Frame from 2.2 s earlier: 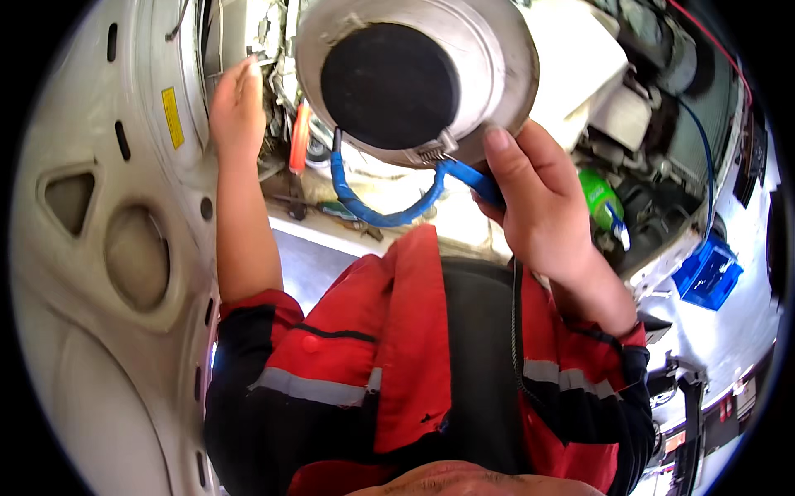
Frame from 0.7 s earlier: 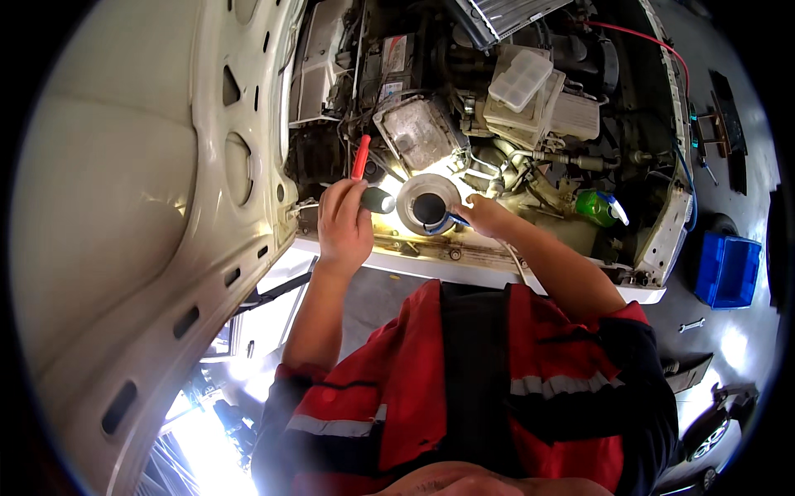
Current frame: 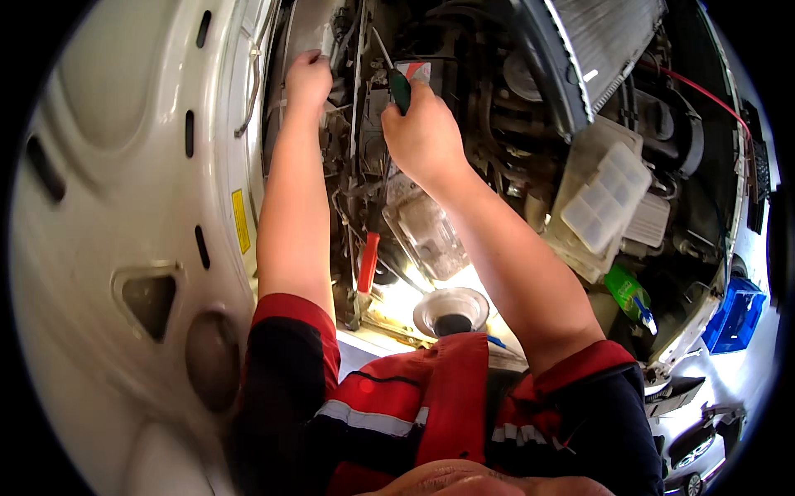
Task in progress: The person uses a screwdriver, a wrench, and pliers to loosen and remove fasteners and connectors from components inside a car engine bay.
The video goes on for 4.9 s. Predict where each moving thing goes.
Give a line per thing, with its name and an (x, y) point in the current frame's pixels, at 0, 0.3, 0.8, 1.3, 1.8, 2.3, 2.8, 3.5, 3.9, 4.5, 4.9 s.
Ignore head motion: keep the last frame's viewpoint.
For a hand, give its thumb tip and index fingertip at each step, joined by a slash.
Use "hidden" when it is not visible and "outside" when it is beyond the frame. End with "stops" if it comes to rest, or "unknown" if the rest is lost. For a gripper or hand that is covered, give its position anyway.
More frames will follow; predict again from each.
green-handled screwdriver: (394, 77) (388, 71) (365, 58) (368, 50) (365, 49) (364, 66) (356, 64) (359, 41) (356, 66) (361, 60) (355, 68)
black electrical connector: (316, 57) (342, 26) (341, 35) (348, 40) (344, 41) (348, 47) (343, 42) stops
left hand: (323, 56)/(318, 51) (351, 38)/(348, 44) (341, 34)/(341, 31) (345, 37)/(347, 29) (343, 35)/(346, 29) (347, 29)/(350, 27) (335, 24)/(346, 26) (333, 24)/(347, 25) (333, 25)/(347, 27) stops
right hand: (396, 108)/(413, 100) (396, 99)/(408, 77) (376, 94)/(387, 69) (373, 76)/(386, 72) (372, 81)/(383, 79) (362, 100)/(384, 79) (359, 101)/(375, 76) (358, 67)/(375, 63) (357, 103)/(377, 71) (368, 92)/(381, 62) (352, 94)/(370, 76)

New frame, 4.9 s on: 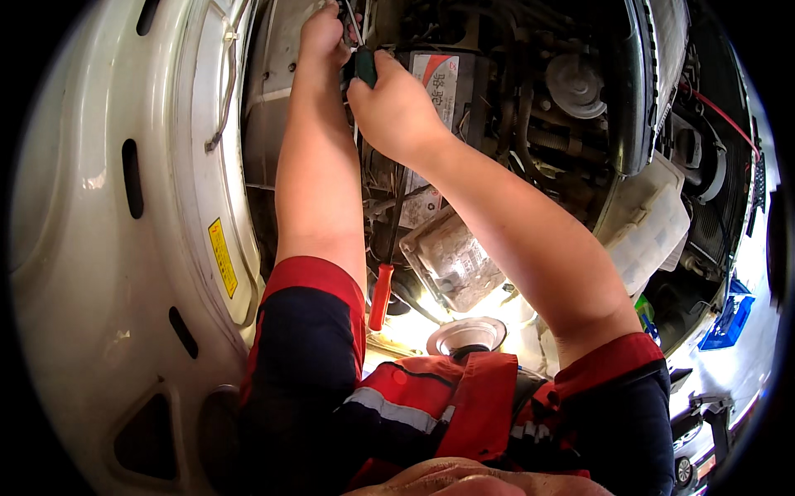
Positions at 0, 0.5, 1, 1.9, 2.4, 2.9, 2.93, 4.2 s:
green-handled screwdriver: (363, 53) (373, 60) (370, 52) (381, 51) (379, 42) (366, 51) stops
right hand: (359, 88)/(379, 64) (371, 93)/(387, 75) (376, 91)/(395, 61) (383, 84)/(401, 64) (387, 85)/(402, 67) (385, 109)/(383, 56) (387, 110)/(385, 57) (377, 99)/(391, 63)

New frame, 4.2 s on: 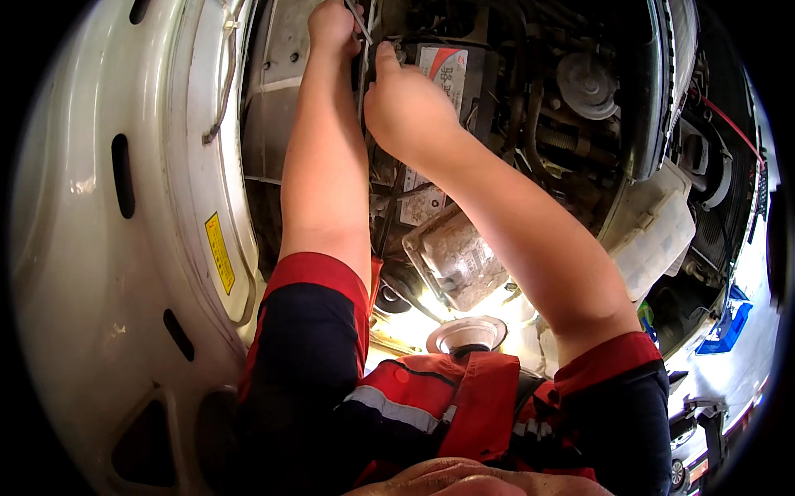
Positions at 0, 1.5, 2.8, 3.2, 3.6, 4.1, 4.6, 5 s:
green-handled screwdriver: (371, 43) (369, 33) (396, 24) (393, 21) (374, 28) (418, 12) (418, 21) (378, 37)
black electrical connector: (354, 12) (341, 4) outside (354, 1) outside outside outside outside
left hand: outside/(354, 7) outside/(339, 8) outside outside outside outside outside outside
right hand: (380, 92)/(395, 55) (370, 57)/(384, 29) (405, 46)/(397, 47) (404, 45)/(393, 42) (370, 53)/(366, 48) (421, 35)/(417, 28) (423, 46)/(434, 32) (386, 58)/(382, 58)

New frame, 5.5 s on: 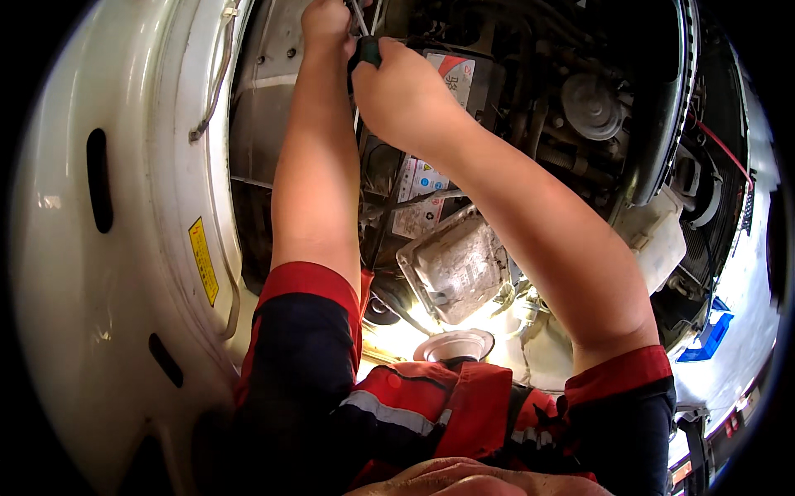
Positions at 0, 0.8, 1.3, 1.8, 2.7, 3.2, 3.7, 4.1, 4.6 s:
green-handled screwdriver: (366, 43) (371, 53) (401, 40) (388, 32) (400, 33) (390, 48) (378, 53) stops
right hand: (365, 73)/(373, 76) (374, 95)/(392, 69) (394, 67)/(408, 47) (388, 59)/(397, 67) (403, 64)/(405, 55) (393, 85)/(405, 63) (383, 84)/(395, 75) (388, 86)/(406, 64) (371, 85)/(382, 67)

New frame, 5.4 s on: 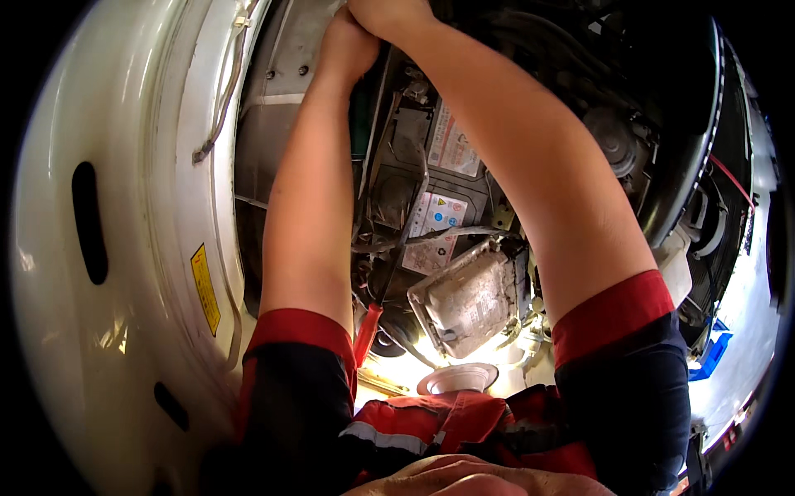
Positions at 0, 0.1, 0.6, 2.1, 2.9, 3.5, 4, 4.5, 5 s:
green-handled screwdriver: (360, 105) (366, 101) (362, 109) (347, 115) (351, 113) (351, 113) (354, 111) (351, 114) (330, 129)
left hand: (376, 14)/outside (384, 10)/outside (394, 10)/(392, 5) (360, 6)/(370, 19) (354, 6)/(372, 11) (360, 2)/(375, 7) (361, 0)/(376, 9) (360, 1)/(376, 9) outside/(338, 7)
right hand: outside outside outside (352, 13)/(352, 2) outside outside outside outside outside

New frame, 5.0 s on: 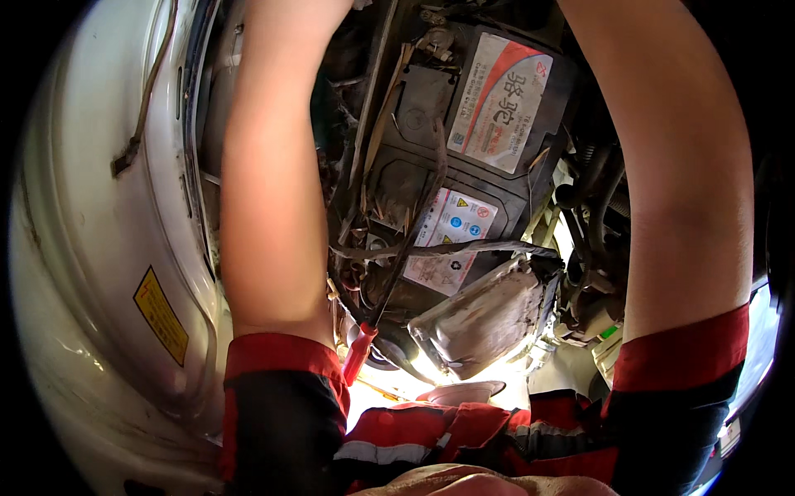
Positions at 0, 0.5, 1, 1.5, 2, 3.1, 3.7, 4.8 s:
green-handled screwdriver: (319, 93) (339, 75) (294, 48) (313, 52) (301, 57) (325, 66) (338, 81) (347, 73)

